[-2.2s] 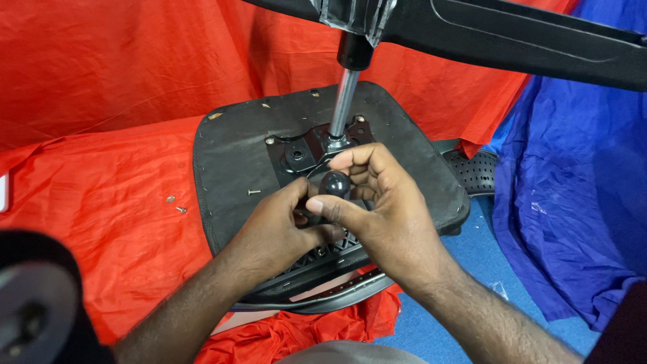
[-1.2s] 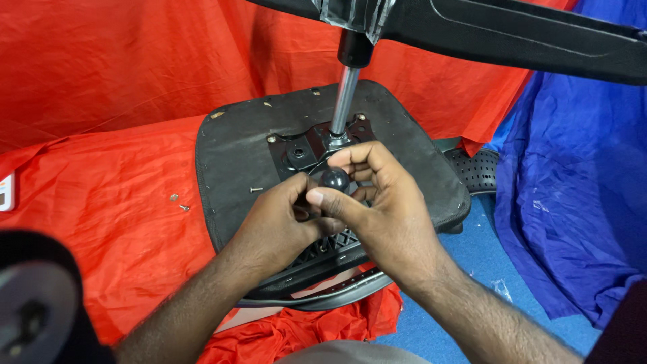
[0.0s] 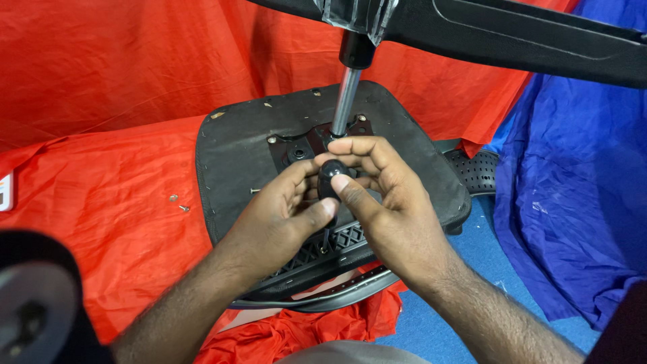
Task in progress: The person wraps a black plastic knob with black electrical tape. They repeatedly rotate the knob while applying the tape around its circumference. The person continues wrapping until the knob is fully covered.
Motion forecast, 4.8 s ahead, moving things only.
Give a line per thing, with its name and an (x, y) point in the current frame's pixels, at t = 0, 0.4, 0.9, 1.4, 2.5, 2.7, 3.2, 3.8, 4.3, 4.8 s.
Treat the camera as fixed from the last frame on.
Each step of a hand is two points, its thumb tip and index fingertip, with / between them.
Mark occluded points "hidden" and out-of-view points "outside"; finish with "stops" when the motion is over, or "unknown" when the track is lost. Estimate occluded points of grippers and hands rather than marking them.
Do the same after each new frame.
left hand: (336, 205)/(341, 168) (341, 220)/(336, 185) (334, 222)/(335, 178) (336, 221)/(328, 192) (324, 217)/(325, 194) (331, 211)/(340, 186) (331, 219)/(329, 182) (329, 211)/(337, 182) stops
right hand: (334, 180)/(330, 148) (326, 191)/(335, 148) (323, 194)/(331, 173) (318, 197)/(335, 169) (318, 200)/(334, 161) (330, 192)/(328, 153) (323, 192)/(323, 160) (334, 188)/(330, 152) stops

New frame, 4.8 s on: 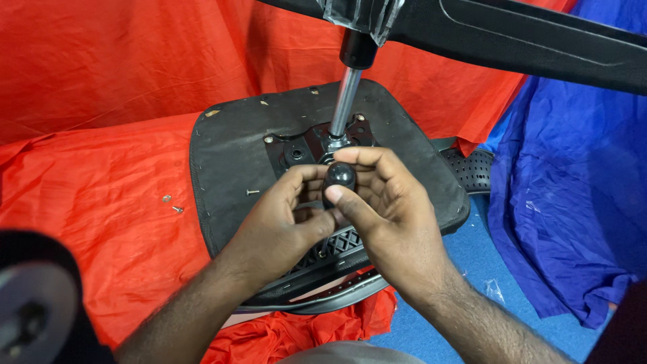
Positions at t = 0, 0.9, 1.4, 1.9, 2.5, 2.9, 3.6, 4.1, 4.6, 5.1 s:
left hand: (335, 216)/(334, 182) (332, 216)/(330, 197) (334, 209)/(330, 196) (331, 218)/(335, 197) (335, 220)/(327, 195) (336, 213)/(341, 191) (331, 226)/(335, 200) (335, 214)/(337, 195) stops
right hand: (335, 192)/(334, 158) (322, 194)/(334, 156) (321, 194)/(336, 152) (329, 192)/(338, 153) (326, 195)/(340, 162) (331, 187)/(331, 157) (322, 201)/(344, 152) (329, 196)/(343, 153) (329, 198)/(346, 150) (340, 194)/(347, 155)

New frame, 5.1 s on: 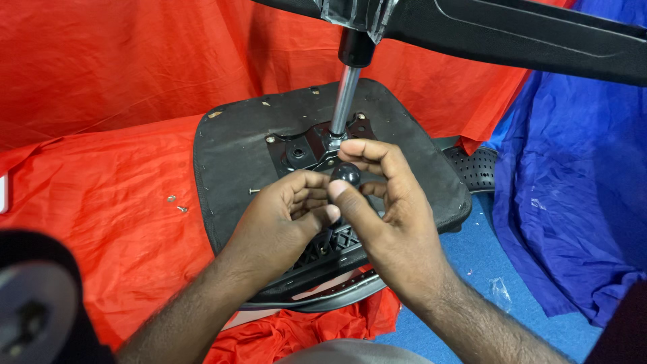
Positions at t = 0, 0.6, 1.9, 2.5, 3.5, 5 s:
left hand: (332, 212)/(336, 193) (335, 214)/(339, 190) (341, 224)/(336, 194) (336, 219)/(343, 183) (342, 225)/(338, 195) (330, 219)/(341, 199)
right hand: (339, 192)/(346, 153) (325, 194)/(342, 146) (332, 193)/(342, 153) (338, 194)/(336, 166) (330, 189)/(341, 151) (329, 190)/(331, 171)

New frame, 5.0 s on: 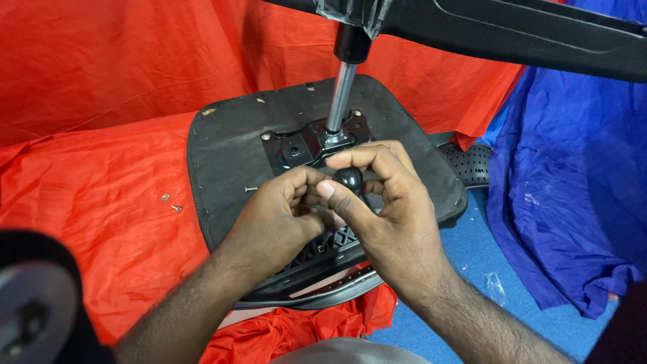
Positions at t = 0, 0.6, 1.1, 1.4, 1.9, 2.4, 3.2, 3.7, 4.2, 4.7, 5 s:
black-handled screwdriver: (342, 192) (335, 193) (335, 194) (331, 194) (332, 194) (334, 196) (339, 196) (336, 192) (335, 192) (331, 192) (328, 195)
left hand: (329, 216)/(339, 195) (332, 217)/(333, 195) (330, 222)/(335, 194) (330, 210)/(342, 179) (330, 213)/(342, 177) (330, 219)/(348, 189) (337, 222)/(332, 200) (327, 217)/(333, 193) stops

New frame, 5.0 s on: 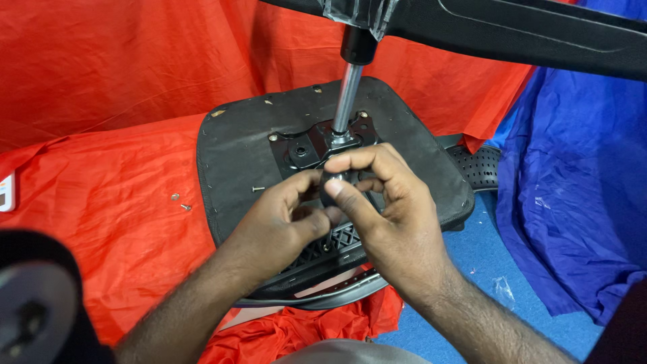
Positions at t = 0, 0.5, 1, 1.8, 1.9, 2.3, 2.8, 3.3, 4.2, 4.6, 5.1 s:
black-handled screwdriver: (334, 193) (338, 192) (341, 191) (341, 188) (341, 189) (339, 189) (336, 189) (341, 191) (334, 188) (326, 190) (355, 195)
left hand: (330, 216)/(340, 190) (332, 216)/(339, 180) (333, 216)/(344, 173) (334, 210)/(342, 181) (332, 213)/(336, 189) (335, 213)/(342, 187) (334, 214)/(340, 186) (336, 212)/(345, 183) (334, 213)/(345, 176) (338, 214)/(333, 183) (323, 230)/(323, 207)
right hand: (330, 189)/(327, 172) (334, 187)/(331, 172) (333, 188)/(326, 173) (333, 185)/(325, 164) (325, 191)/(324, 170) (333, 191)/(328, 165) (336, 189)/(329, 166) (344, 186)/(335, 158) (338, 183)/(329, 158) (321, 193)/(328, 157) (361, 201)/(363, 168)

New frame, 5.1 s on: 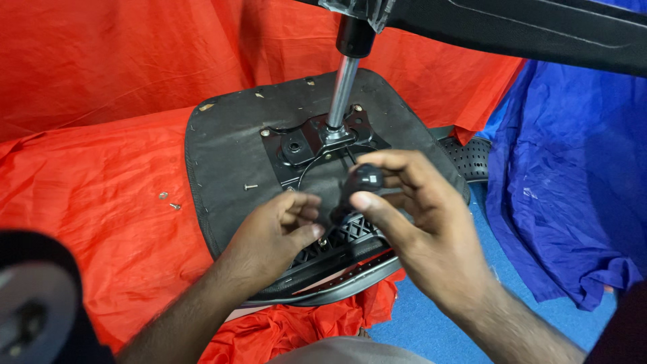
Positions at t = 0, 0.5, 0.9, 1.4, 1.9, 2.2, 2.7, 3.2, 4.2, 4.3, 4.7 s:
black-handled screwdriver: (353, 197) (385, 200) (392, 203) (388, 203) (370, 208) (330, 208) (247, 222) (231, 231) (217, 241) (231, 237) (222, 239)
left hand: (319, 231)/(318, 207) (313, 250)/(312, 229) (301, 245)/(302, 230) (303, 253)/(311, 239) (291, 256)/(294, 252) (262, 255)/(264, 253) (224, 259)/(230, 248) (241, 275)/(243, 255) (222, 251)/(244, 221) (235, 251)/(245, 227) (228, 254)/(248, 218)
right hand: (360, 203)/(361, 169) (419, 187)/(424, 162) (441, 182)/(438, 171) (439, 178)/(435, 169) (425, 177)/(422, 169) (385, 174)/(383, 162) (265, 201)/(278, 168) (235, 214)/(250, 183) (199, 233)/(194, 206) (195, 231)/(203, 211) (213, 223)/(203, 211)

